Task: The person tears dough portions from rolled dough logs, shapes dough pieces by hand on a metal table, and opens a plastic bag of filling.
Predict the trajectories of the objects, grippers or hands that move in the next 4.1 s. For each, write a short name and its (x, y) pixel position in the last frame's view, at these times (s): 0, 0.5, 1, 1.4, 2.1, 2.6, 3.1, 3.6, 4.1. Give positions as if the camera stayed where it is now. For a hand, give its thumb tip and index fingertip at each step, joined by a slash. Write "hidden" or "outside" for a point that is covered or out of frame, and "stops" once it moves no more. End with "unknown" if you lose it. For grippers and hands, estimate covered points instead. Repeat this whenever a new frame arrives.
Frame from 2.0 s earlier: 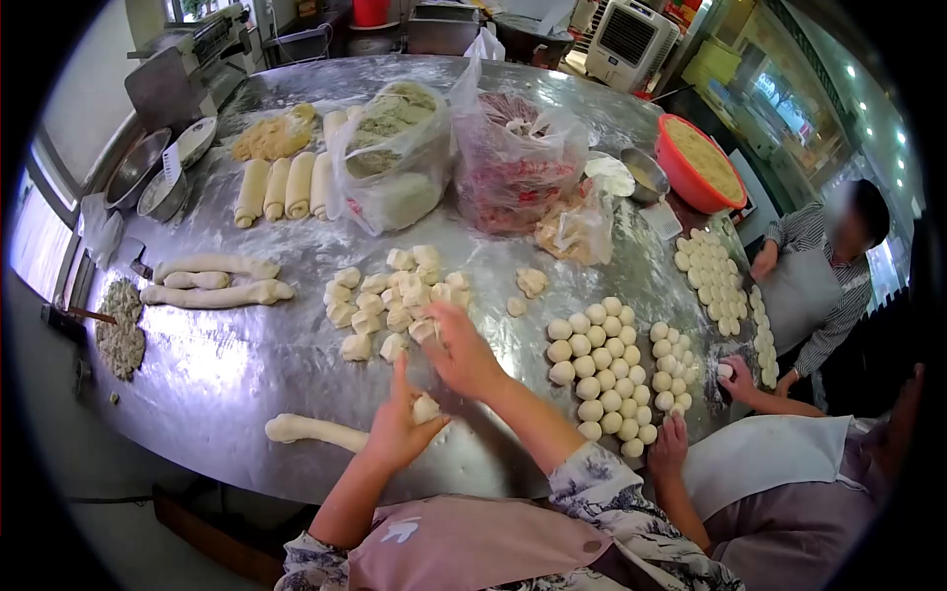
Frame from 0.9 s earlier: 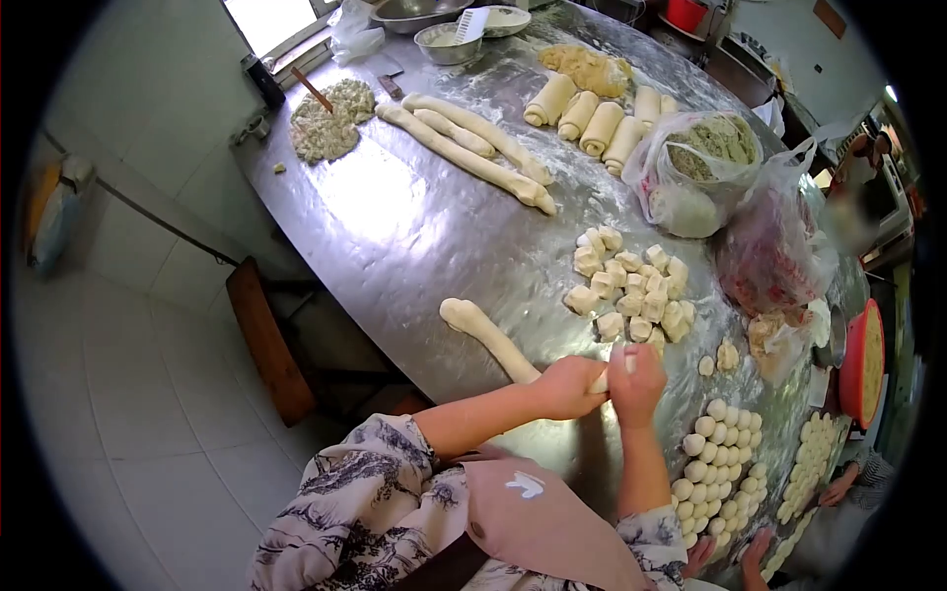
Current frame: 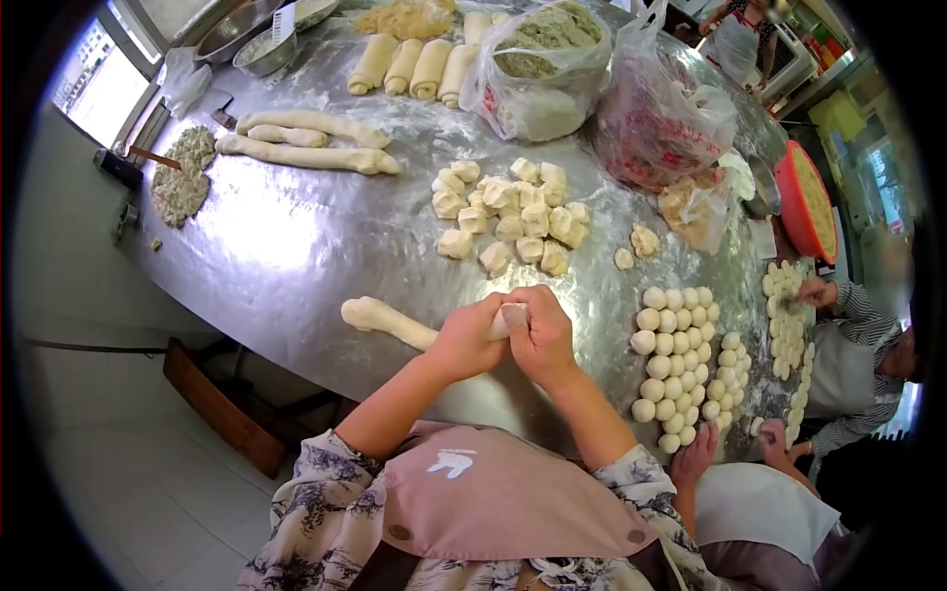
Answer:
short dough log: (423, 337) (429, 338) (419, 334) (419, 335) (448, 343) (433, 342) (433, 342) (449, 350) (446, 345)
left hand: (511, 333)/(518, 300) (528, 362)/(526, 347) (511, 323)/(470, 244) (499, 333)/(500, 310) (527, 358)/(528, 319) (514, 349)/(519, 306) (508, 348)/(507, 338) (535, 379)/(533, 304) (519, 356)/(498, 275)
right hand: (500, 311)/(512, 302) (509, 259)/(525, 258) (481, 322)/(488, 301) (483, 314)/(495, 302) (527, 272)/(544, 246) (503, 320)/(512, 315) (496, 312)/(513, 310) (545, 273)/(566, 242) (494, 335)/(502, 322)

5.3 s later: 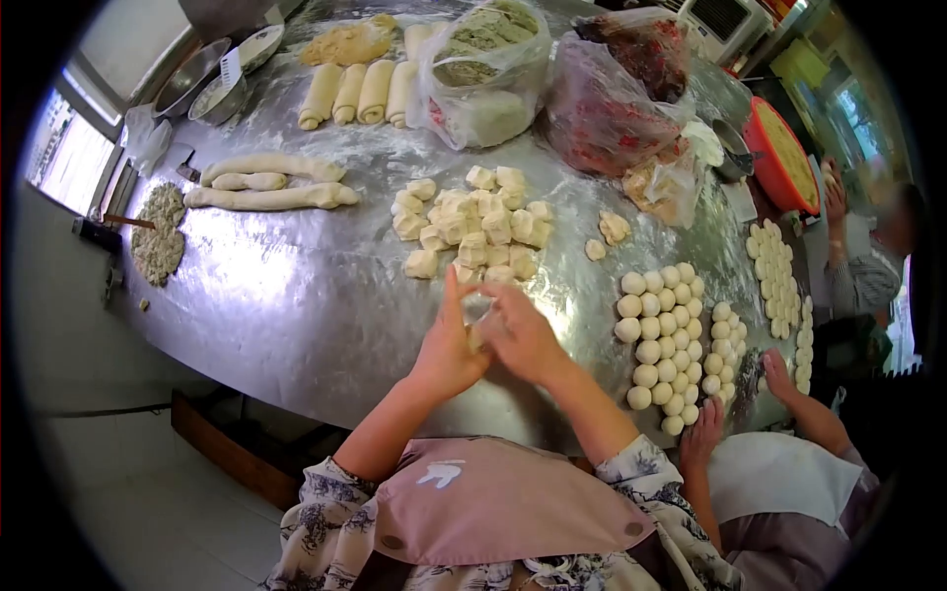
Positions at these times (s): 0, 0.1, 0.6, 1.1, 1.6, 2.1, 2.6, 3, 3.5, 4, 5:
short dough log: (473, 340) (482, 337) (484, 340) (496, 372) (470, 350) (468, 345) (466, 361) (459, 352) (462, 356) (469, 356) (445, 352)
left hand: (491, 345)/(446, 267) (496, 344)/(445, 269) (495, 355)/(494, 344) (514, 384)/(511, 365) (484, 355)/(470, 295) (484, 364)/(482, 349) (488, 382)/(478, 338) (469, 357)/(440, 294) (480, 365)/(468, 339) (483, 365)/(475, 350) (462, 366)/(407, 289)
right hand: (483, 320)/(482, 287) (474, 343)/(475, 319) (476, 340)/(486, 324) (506, 286)/(522, 268) (463, 348)/(470, 335) (460, 339)/(475, 330) (458, 293)/(470, 264) (448, 352)/(455, 339) (467, 338)/(476, 331) (454, 357)/(467, 343) (452, 326)/(458, 288)

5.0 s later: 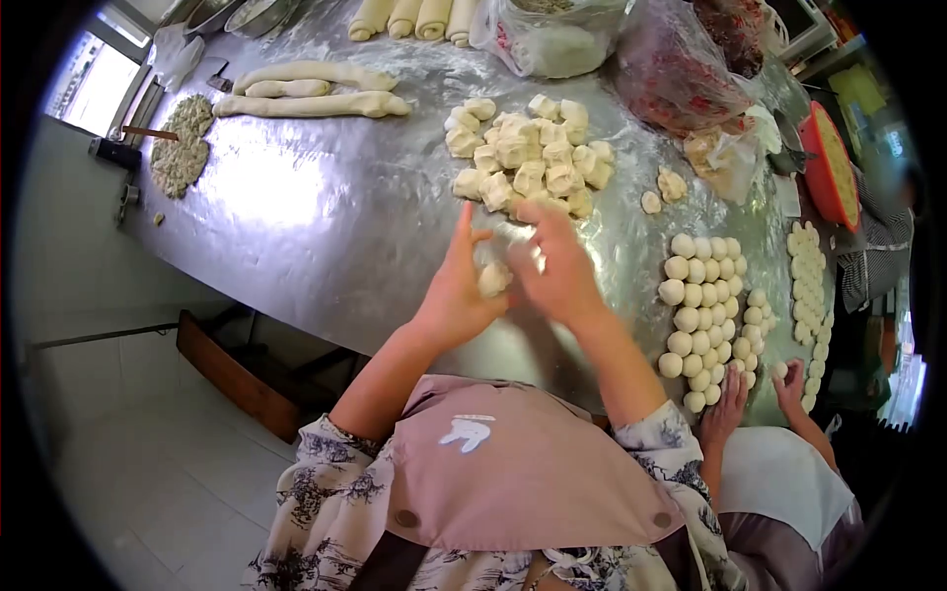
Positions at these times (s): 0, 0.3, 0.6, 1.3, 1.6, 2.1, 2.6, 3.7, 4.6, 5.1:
short dough log: (493, 279) (500, 284) (486, 300) (407, 306) (391, 295) (449, 269) (466, 255) (442, 281) (401, 270) (381, 265)
pile of torn dough pieces: (528, 155) (528, 155) (528, 155) (528, 155) (528, 155) (528, 155) (528, 155) (528, 155) (528, 162) (526, 180)
small dough ball: (651, 202) (651, 202) (651, 202) (651, 202) (645, 201) (634, 198) (471, 251) hidden hidden hidden
torn dough lump: hidden hidden hidden (389, 193) (351, 185) stops
left hand: (509, 297)/(460, 204) (504, 311)/(502, 260) (493, 317)/(501, 304) (413, 304)/(415, 278) (384, 285)/(399, 271) (452, 270)/(455, 255) (464, 258)/(473, 238) (436, 284)/(454, 279) (473, 250)/(447, 152) (495, 216)/(482, 112)
right hand: (509, 249)/(520, 210) (490, 283)/(502, 264) (471, 308)/(484, 281) (369, 200)/(384, 170) (606, 167)/(612, 147) (633, 198)/(640, 195) (471, 258)/(473, 243) (461, 314)/(451, 293) (543, 243)/(590, 200) (486, 107)/(492, 82)

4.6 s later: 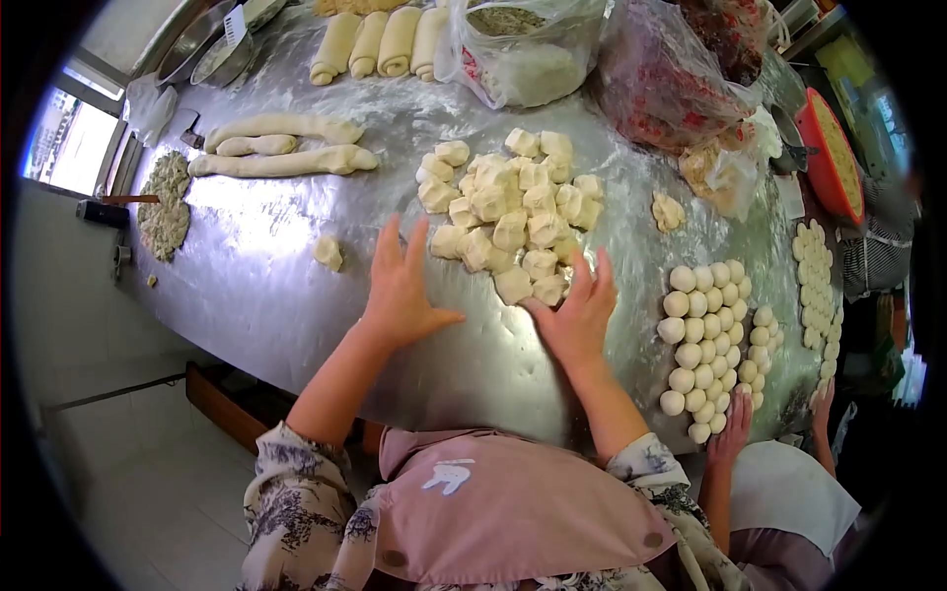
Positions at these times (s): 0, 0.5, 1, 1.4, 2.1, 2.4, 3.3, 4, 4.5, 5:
short dough log: (385, 340) (366, 333) (366, 333) (366, 333) (366, 333) (366, 333) (366, 333) hidden hidden hidden
long dough log: (281, 165) (281, 165) (281, 165) (281, 165) (281, 165) (281, 165) (285, 162) (247, 299) (374, 332) (444, 345)
pile of torn dough pieces: (509, 207) (510, 224) (566, 228) (584, 209) (576, 210) stops
left hand: (456, 314)/(417, 217) (477, 275)/(451, 162) (562, 253)/(563, 162) (535, 316)/(532, 215) (472, 303)/(453, 240) (288, 256)/(252, 233) (286, 216)/(257, 185) (398, 350)/(385, 323) (342, 368)/(341, 363) (285, 320)/(275, 311)
right hand: (530, 298)/(577, 251) (454, 158)/(461, 124) (556, 159)/(559, 147) (566, 286)/(597, 230) (532, 301)/(560, 260) (437, 247)/(446, 204) (324, 184)/(341, 159) (252, 323)/(270, 317) (496, 409)/(498, 391) (599, 381)/(602, 353)

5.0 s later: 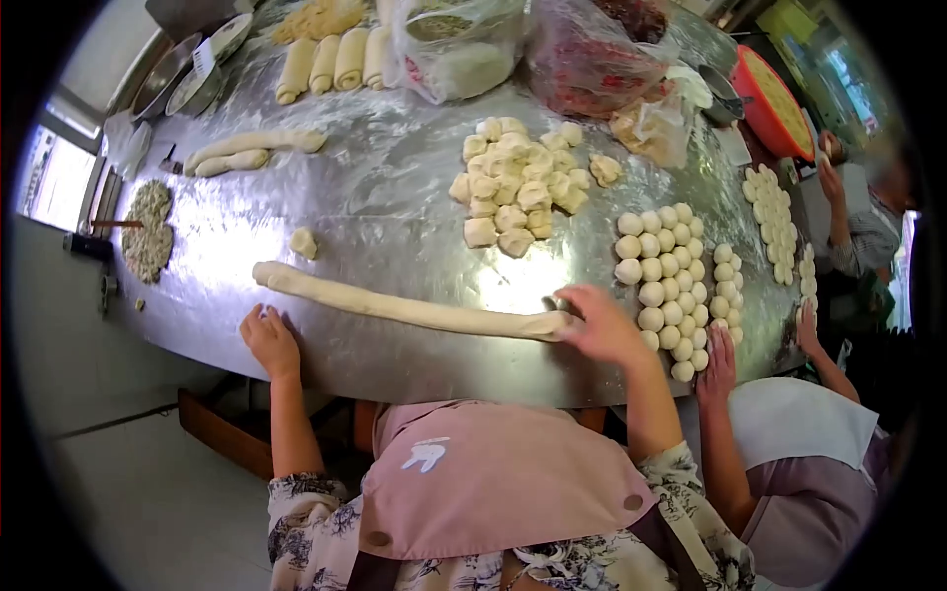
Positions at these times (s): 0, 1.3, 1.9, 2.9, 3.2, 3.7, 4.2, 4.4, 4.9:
long dough log: (414, 312) (392, 308) stops
flattened dough piece: hidden (479, 268) (456, 280) (452, 259) (445, 271) (450, 278) (451, 272) (439, 264) (311, 202)
left hand: (268, 312)/(258, 306) (478, 256)/(487, 254) (458, 283)/(463, 273) (441, 253)/(463, 237) (448, 265)/(458, 250) (447, 270)/(442, 248) (444, 272)/(443, 254) (442, 270)/(436, 242) (314, 200)/(301, 195)
right hand: (564, 321)/(561, 295) (497, 288)/(495, 262) (529, 300)/(524, 282) (495, 225)/(500, 209) (442, 272)/(447, 256) (463, 266)/(461, 263) (457, 275)/(458, 263) (447, 265)/(448, 256) (471, 270)/(475, 253)

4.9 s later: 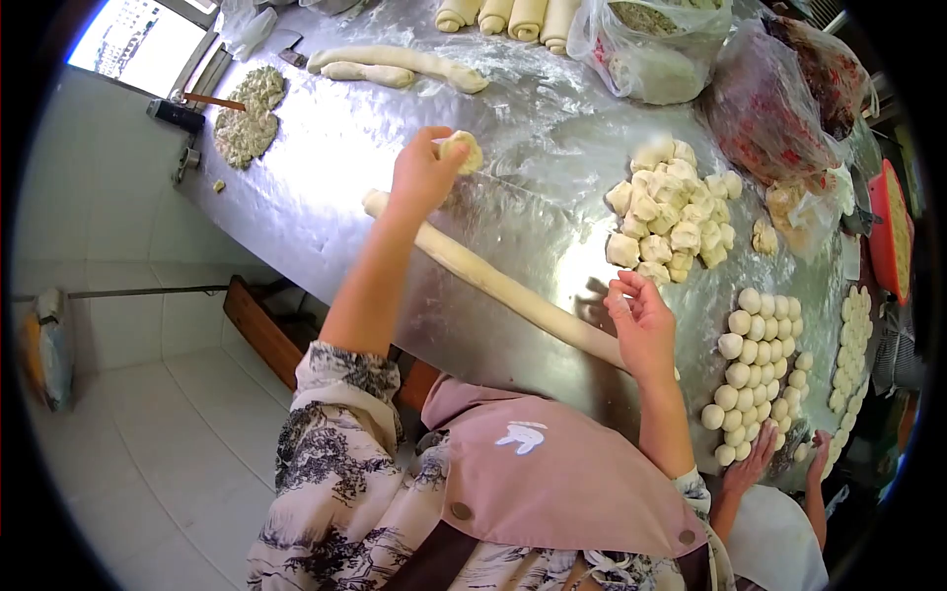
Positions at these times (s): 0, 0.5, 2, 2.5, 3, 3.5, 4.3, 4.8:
long dough log: (506, 291) (506, 291) (512, 308) (500, 307) (497, 311) (476, 300) (452, 284) (454, 285)
torn dough lump: (435, 180) (436, 173) (457, 137) stops
flattened dough piece: (460, 151) (432, 150) (456, 111) stops
left hand: (464, 149)/(447, 137) (457, 195)/(418, 141) (417, 269)/(406, 236) (407, 281)/(396, 231) (645, 376)/(665, 344) (601, 337)/(599, 311) (583, 323)/(540, 232) (581, 295)/(570, 248)
right hand: (610, 294)/(617, 275) (631, 330)/(641, 309) (627, 367)/(653, 346) (617, 388)/(644, 363) (658, 375)/(681, 358) (579, 311)/(592, 304) (538, 159)/(545, 140) (542, 260)/(561, 249)

